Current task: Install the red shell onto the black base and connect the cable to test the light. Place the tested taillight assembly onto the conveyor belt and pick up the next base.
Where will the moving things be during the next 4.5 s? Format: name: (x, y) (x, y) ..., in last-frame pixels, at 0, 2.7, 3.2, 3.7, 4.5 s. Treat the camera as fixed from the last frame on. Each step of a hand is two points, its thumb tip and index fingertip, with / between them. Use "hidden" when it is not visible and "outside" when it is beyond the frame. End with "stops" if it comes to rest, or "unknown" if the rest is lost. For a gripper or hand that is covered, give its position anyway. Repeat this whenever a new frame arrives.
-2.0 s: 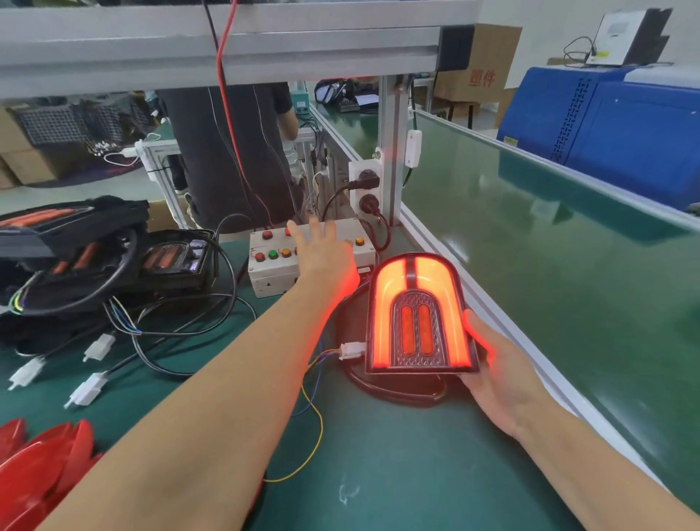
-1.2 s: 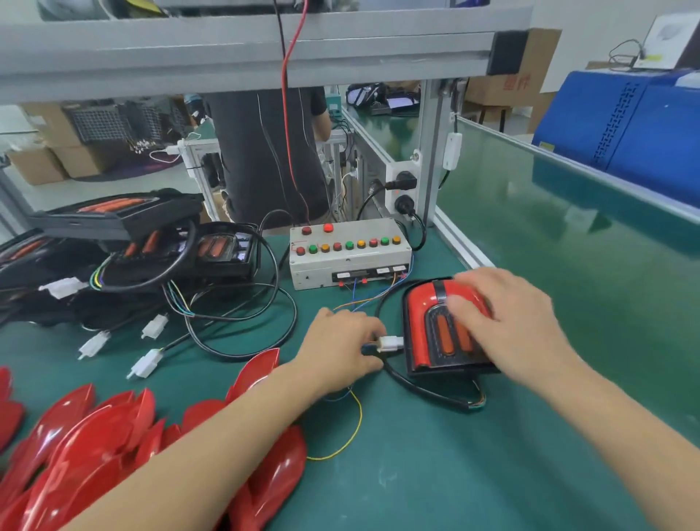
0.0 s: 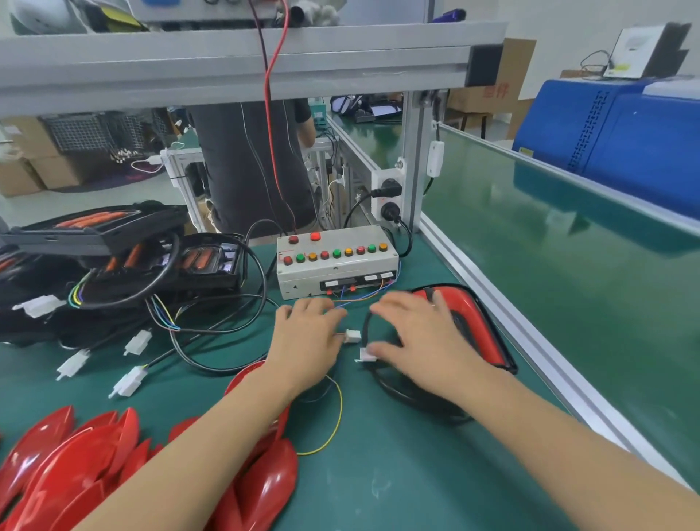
black taillight base with cable: (96, 229) (96, 229) (115, 227) (69, 206) (280, 285)
left hand: (341, 329)/(348, 308) (119, 356)/(131, 327) (98, 263)/(105, 207) (60, 256)/(48, 222) (29, 268)/(39, 238)
right hand: (365, 340)/(370, 302) (406, 344)/(393, 303) (246, 349)/(235, 313) (152, 298)/(193, 265) (292, 290)/(272, 278)

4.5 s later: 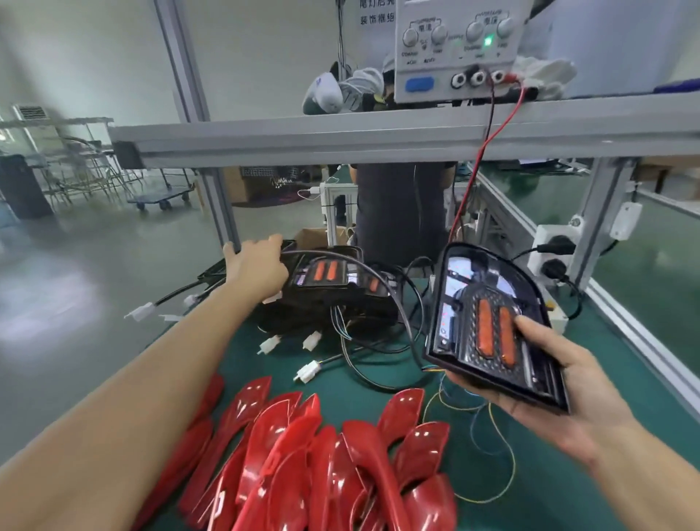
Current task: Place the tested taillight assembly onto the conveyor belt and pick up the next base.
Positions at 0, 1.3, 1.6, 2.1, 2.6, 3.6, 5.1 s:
black taillight base with cable: (494, 326) (566, 423) (566, 422) (585, 425) (585, 425) (561, 446) (573, 452)
curved red shell: (375, 465) (392, 490) (394, 486) (463, 404) (647, 384) (592, 393) (606, 405)
left hand: (271, 267)/(276, 246) (377, 454)/(414, 429) (368, 463)/(408, 432) (451, 389)/(469, 398) (525, 316)/(517, 324) (536, 356)/(525, 364) (547, 358)/(542, 362)
right hand: (521, 335)/(475, 317) (570, 402)/(577, 386) (561, 407)/(562, 377) (480, 468)/(466, 406) (674, 445)/(653, 426) (606, 443)/(594, 395) (609, 472)/(602, 428)

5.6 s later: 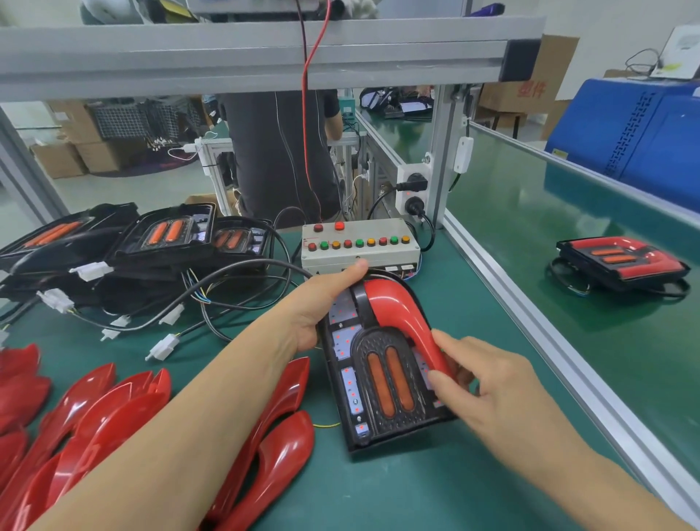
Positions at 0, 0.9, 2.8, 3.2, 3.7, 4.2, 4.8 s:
black taillight base with cable: (386, 365) (392, 363) (399, 346) (402, 352) (397, 347) (402, 346) (416, 341)
curved red shell: (410, 319) (414, 327) (418, 324) (419, 318) (425, 318) (431, 319) (437, 322)
curved red shell: hidden hidden (189, 263) (387, 289) (400, 296) (396, 327) (372, 333)
left hand: (370, 266)/(378, 280) (383, 285)/(385, 292) (190, 222)/(203, 205) (359, 244)/(370, 246) (383, 255)/(387, 253) (372, 295)/(378, 301) (363, 287)/(378, 288)
right hand: (426, 372)/(415, 349) (421, 375)/(410, 372) (426, 345)/(415, 362) (429, 337)/(413, 343) (402, 333)/(399, 279) (409, 389)/(414, 345) (397, 396)/(397, 359)

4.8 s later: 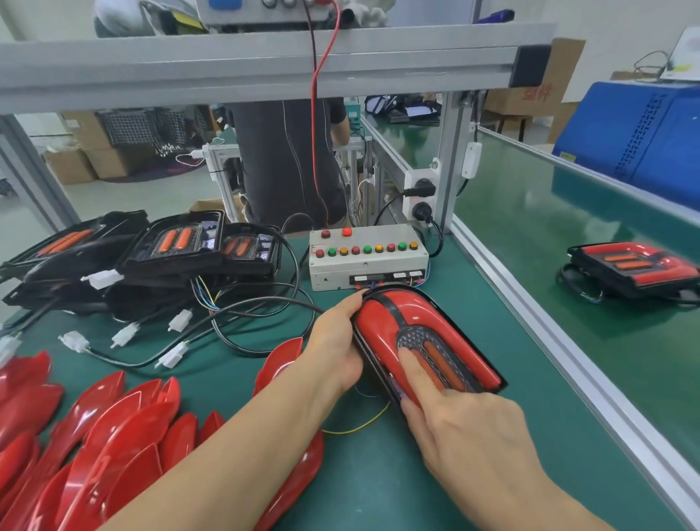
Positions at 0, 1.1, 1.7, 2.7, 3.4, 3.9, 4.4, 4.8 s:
black taillight base with cable: (427, 350) (420, 326) (413, 326) (411, 337) (419, 353) (448, 310) hidden hidden
curved red shell: (448, 331) (446, 296) (438, 292) (434, 307) (448, 331) (481, 297) hidden hidden
curved red shell: (382, 342) (380, 330) (368, 331) (366, 338) (373, 353) (410, 288) hidden hidden
left hand: (372, 295)/(388, 296) (382, 283)/(380, 266) (362, 272)/(372, 277) (378, 266)/(382, 259) (418, 288)/(409, 265) (410, 292)/(426, 286) unknown
right hand: (409, 407)/(407, 369) (413, 404)/(401, 366) (402, 382)/(416, 346) (460, 378)/(440, 355) (439, 354)/(428, 332) (494, 309)/(449, 291) unknown

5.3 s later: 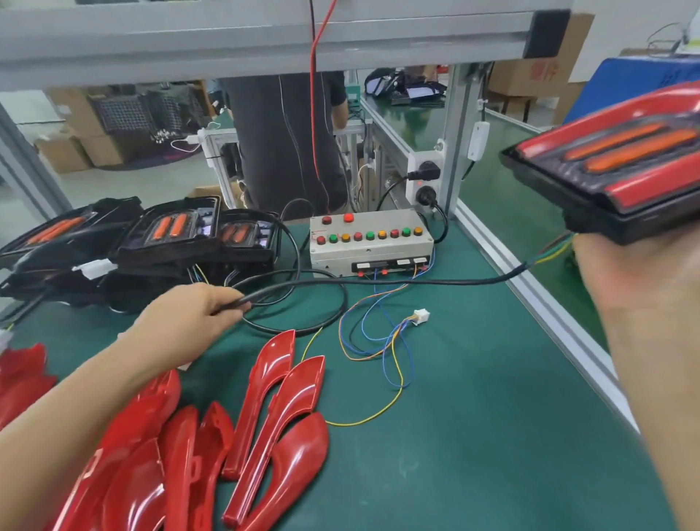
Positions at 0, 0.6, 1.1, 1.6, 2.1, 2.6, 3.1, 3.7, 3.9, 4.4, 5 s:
black taillight base with cable: hidden hidden (468, 311) (466, 305) (466, 305) (466, 305) (466, 305) (466, 305) (466, 305) (465, 309) (511, 286)
curved red shell: hidden hidden (502, 303) (495, 289) (495, 289) (495, 289) (495, 289) (495, 289) (495, 289) (493, 302) (535, 277)
curved red shell: hidden hidden (438, 291) (431, 295) (431, 295) (431, 295) hidden hidden hidden (434, 293) (458, 270)
white test connector with colored wires: (420, 316) (420, 316) hidden hidden hidden (385, 317) (353, 277) (357, 286) (365, 282) (368, 342) (383, 352)

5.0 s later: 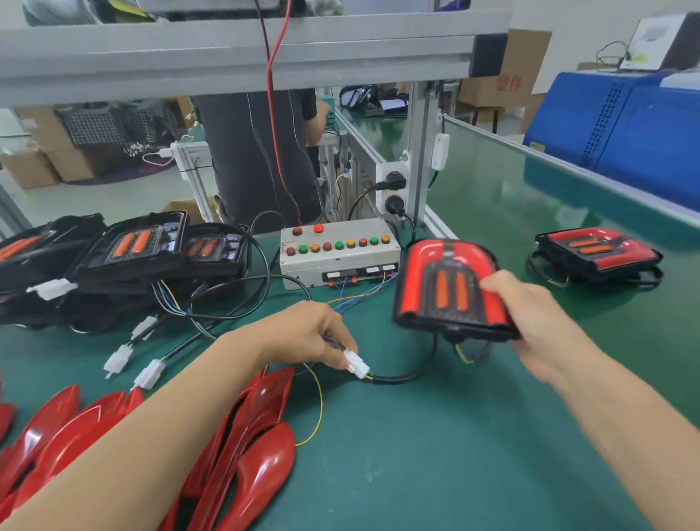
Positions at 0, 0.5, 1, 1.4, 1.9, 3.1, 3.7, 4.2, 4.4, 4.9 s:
black taillight base with cable: (454, 290) (416, 319) (418, 321) (429, 317) (424, 315) (440, 303) (446, 308) (447, 309) (445, 310) (441, 314)
curved red shell: (487, 280) (445, 309) (448, 316) (454, 313) (454, 312) (464, 304) stops
curved red shell: (417, 276) (383, 317) (383, 324) (388, 318) (388, 318) (396, 305) stops
white test connector with colored wires: (351, 359) (335, 370) stops
left hand: (352, 366)/(367, 359) (295, 267)/(306, 248) (282, 265)/(287, 249) (285, 259)/(287, 250) (355, 269)/(365, 222) (347, 273)/(373, 235) (352, 271)/(373, 235) (359, 263)/(374, 234) stops
right hand: (478, 283)/(463, 297) (441, 312)/(417, 317) (454, 315)/(415, 323) (464, 318)/(426, 319) (462, 320)/(420, 323) (473, 306)/(433, 302) (478, 301)/(437, 295) (481, 303)/(440, 297) (480, 304)/(440, 298) (480, 302)/(434, 302)

